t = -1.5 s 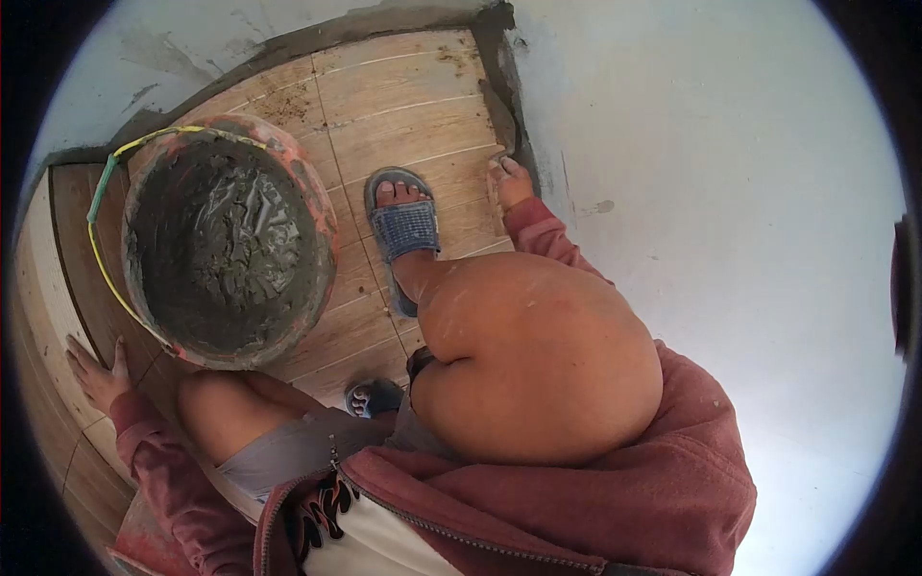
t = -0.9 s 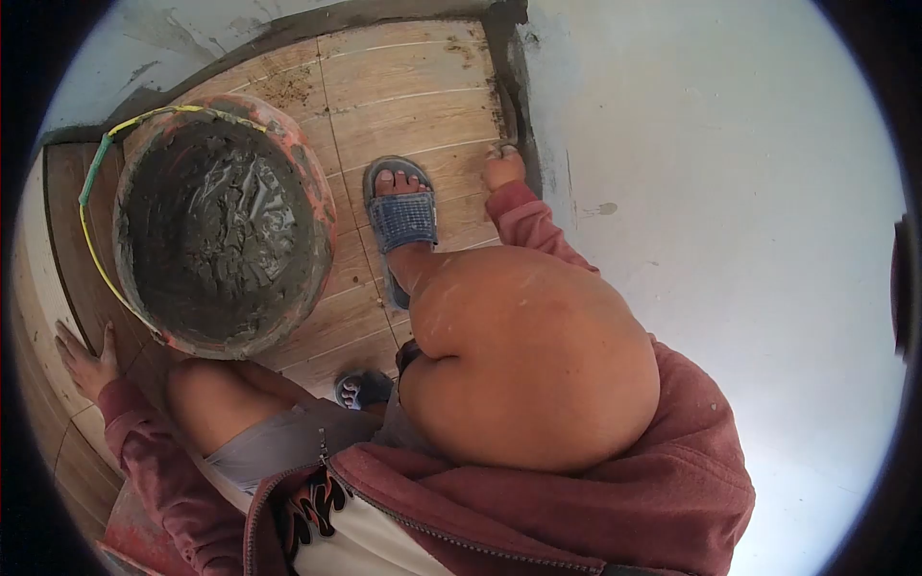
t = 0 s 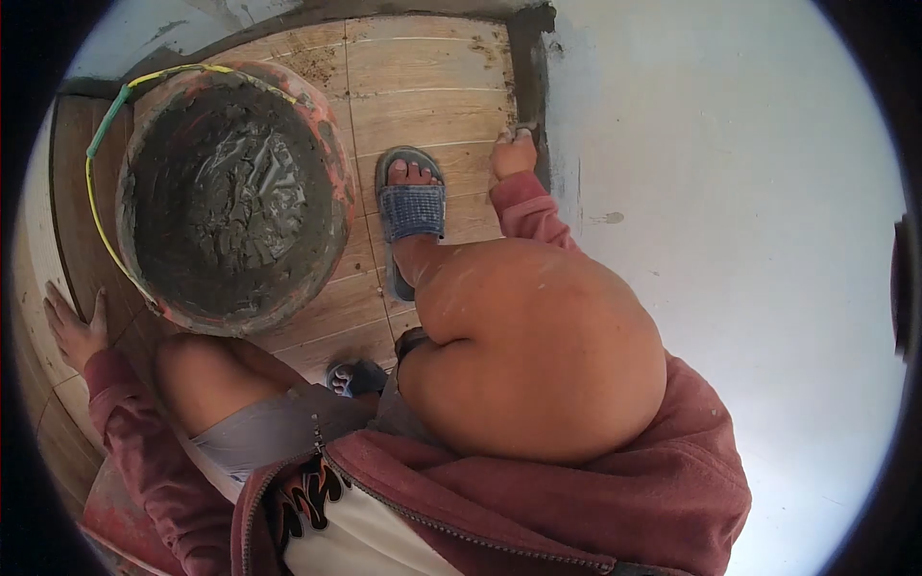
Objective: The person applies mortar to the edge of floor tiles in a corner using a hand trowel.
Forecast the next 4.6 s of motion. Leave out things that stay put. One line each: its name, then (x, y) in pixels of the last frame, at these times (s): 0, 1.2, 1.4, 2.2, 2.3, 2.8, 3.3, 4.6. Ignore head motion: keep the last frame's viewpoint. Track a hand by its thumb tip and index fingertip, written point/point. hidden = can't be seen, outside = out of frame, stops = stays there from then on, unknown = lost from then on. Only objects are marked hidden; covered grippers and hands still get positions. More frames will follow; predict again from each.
hand trowel with wooden handle: (513, 115) (516, 105) (528, 109) (523, 102) (519, 114) (522, 129) (519, 100) (527, 65)
right hand: (507, 124)/(508, 131) (496, 126)/(498, 133) (516, 129)/(517, 136) (509, 123)/(514, 131) (497, 142)/(502, 148) (509, 149)/(507, 160) (503, 124)/(504, 130) (500, 75)/(507, 87)

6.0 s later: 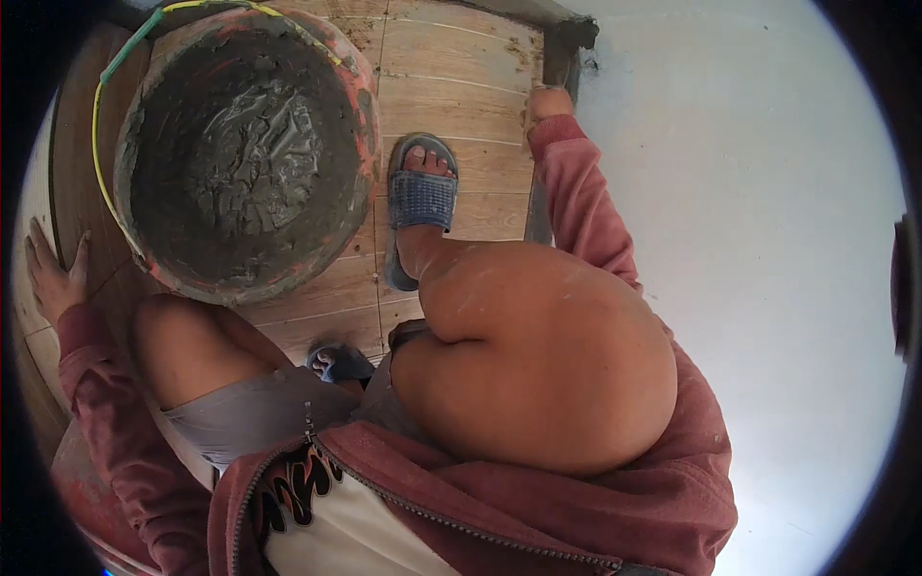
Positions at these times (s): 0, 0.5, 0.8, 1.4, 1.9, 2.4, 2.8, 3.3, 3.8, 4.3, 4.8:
hand trowel with wooden handle: (552, 75) (549, 82) (574, 84) (542, 115) (519, 57) (253, 164) (252, 183) (273, 194) (520, 177) (538, 205) (544, 189)
right hand: (532, 89)/(534, 95) (524, 93)/(528, 104) (556, 99)/(557, 106) (521, 135)/(527, 141) (493, 105)/(507, 89) (288, 137)/(296, 131) (300, 138)/(303, 134) (353, 152)/(328, 142) (496, 299)/(501, 290) (505, 317)/(511, 314) (512, 291)/(517, 294)

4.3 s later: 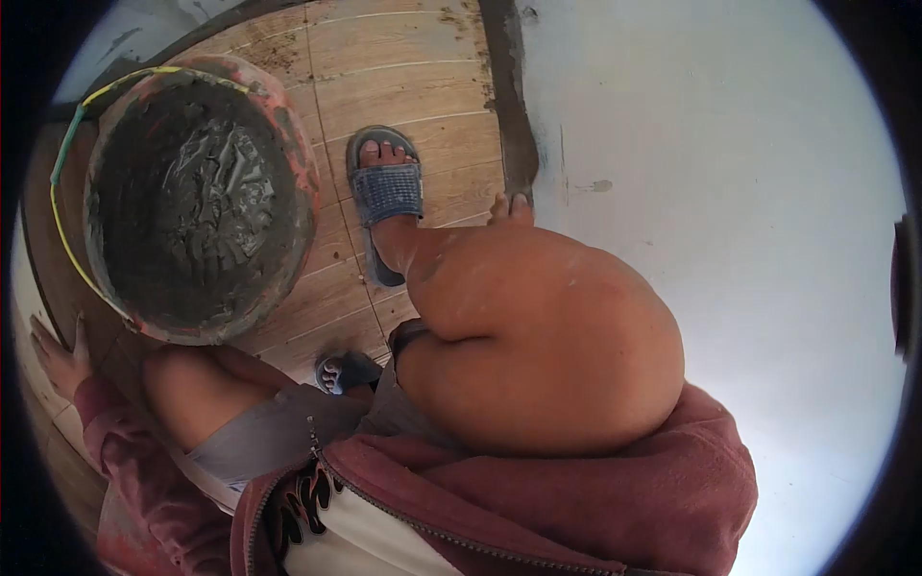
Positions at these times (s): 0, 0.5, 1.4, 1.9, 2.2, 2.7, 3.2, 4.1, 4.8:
hand trowel with wooden handle: (509, 170) (511, 152) (505, 128) (504, 107) (497, 97) (503, 96) (505, 102) (504, 131) (496, 87)
right hand: (498, 293)/(504, 287) (500, 264)/(506, 266) (483, 155)/(489, 159) (483, 128)/(483, 140) (479, 119)/(486, 126) (482, 119)/(489, 128) (478, 133)/(487, 136) (481, 161)/(489, 163) (474, 109)/(482, 119)

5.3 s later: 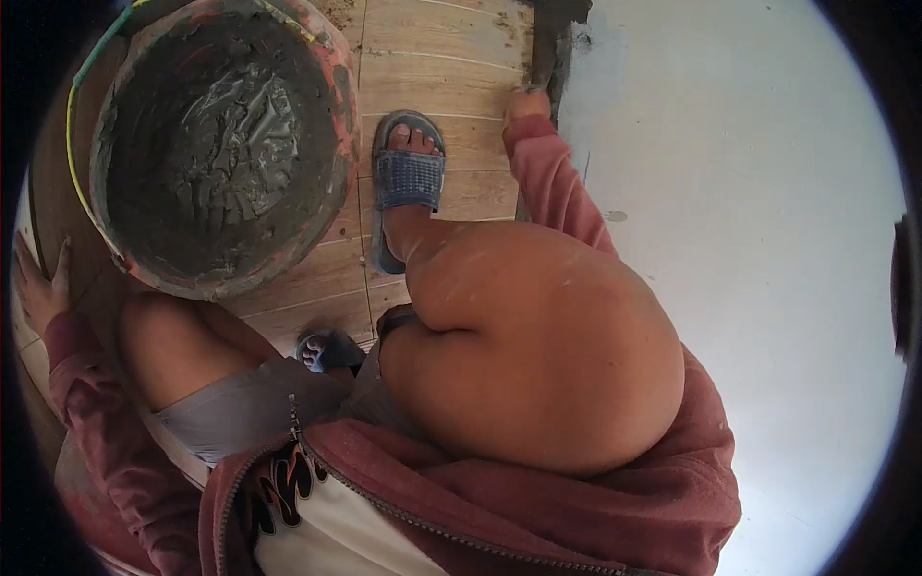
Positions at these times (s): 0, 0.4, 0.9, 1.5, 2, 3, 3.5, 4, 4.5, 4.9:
hand trowel with wooden handle: (542, 72) (544, 60) (546, 84) (547, 66) (530, 88) (541, 88) (540, 113) (537, 140) (497, 169) (494, 109)
right hand: (514, 86)/(522, 96) (513, 77)/(518, 86) (528, 103)/(530, 115) (520, 81)/(527, 90) (506, 109)/(514, 118) (511, 104)/(519, 113) (511, 136)/(527, 136) (510, 164)/(522, 169) (488, 197)/(496, 201) (473, 162)/(482, 160)

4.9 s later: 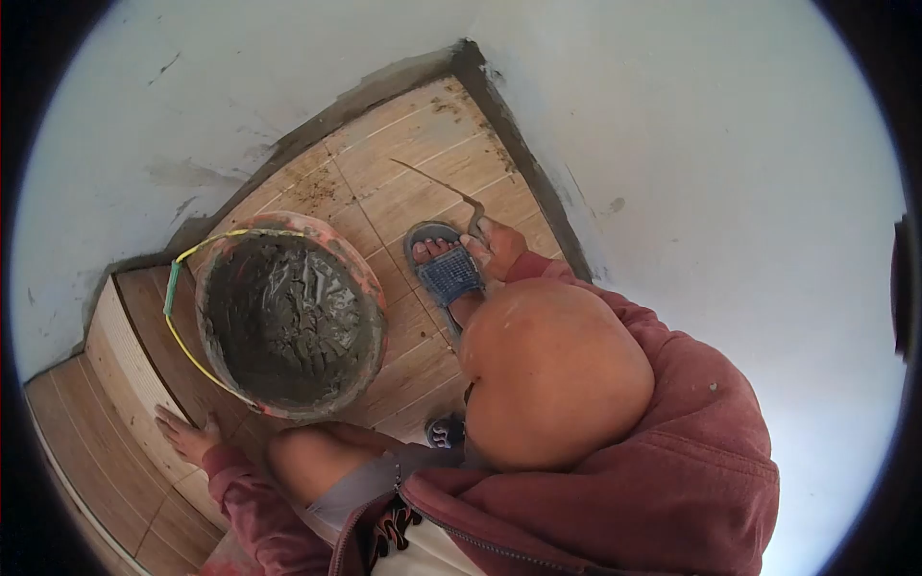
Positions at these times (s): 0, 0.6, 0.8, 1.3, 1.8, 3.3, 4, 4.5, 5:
hand trowel with wooden handle: (458, 193) (254, 310) (259, 329) (267, 356) (296, 321) (333, 146) (359, 160) (301, 173) (275, 171)
orange mortar bucket with yellow handle: (291, 315) (291, 315) (291, 315) (291, 315) (291, 315) (282, 314) (298, 341) stops
right hand: (467, 242)/(477, 234) (274, 261)/(258, 259) (263, 291)/(260, 287) (266, 322)/(262, 319) (327, 281)/(303, 278) (370, 169)/(375, 153) (398, 185)/(406, 170) (339, 191)/(342, 174) (306, 188)/(317, 169)

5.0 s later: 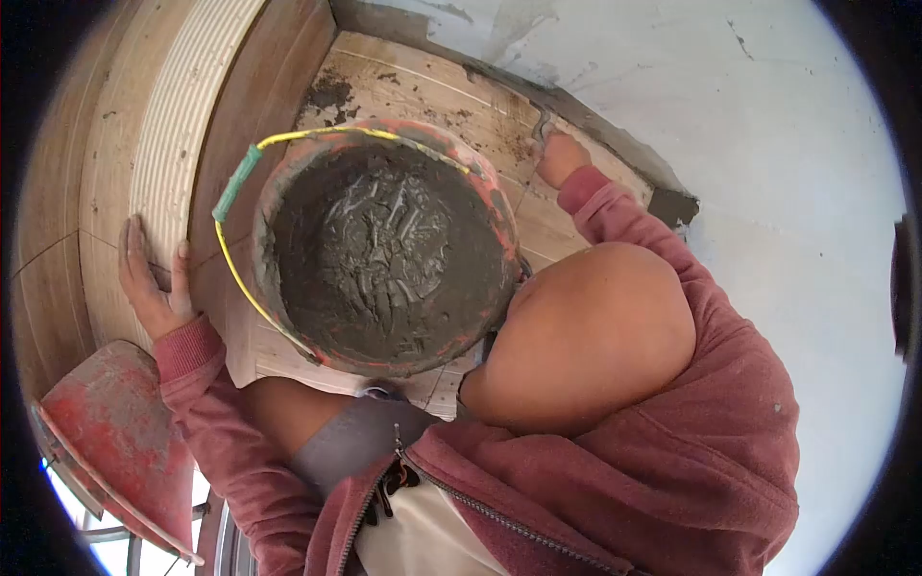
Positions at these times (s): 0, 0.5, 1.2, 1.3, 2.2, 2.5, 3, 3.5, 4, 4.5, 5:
hand trowel with wooden handle: (524, 98) (521, 100) (515, 97) (509, 95) (475, 91) (472, 79) (467, 84) (456, 69) (438, 70) (451, 69) (487, 94)
right hand: (531, 145)/(548, 143) (522, 149)/(538, 143) (518, 145)/(534, 140) (512, 153)/(529, 143) (492, 141)/(504, 137) (479, 132)/(498, 122) (479, 135)/(495, 128) (474, 124)/(481, 113) (453, 115)/(461, 109) (459, 123)/(472, 108) (492, 145)/(509, 139)

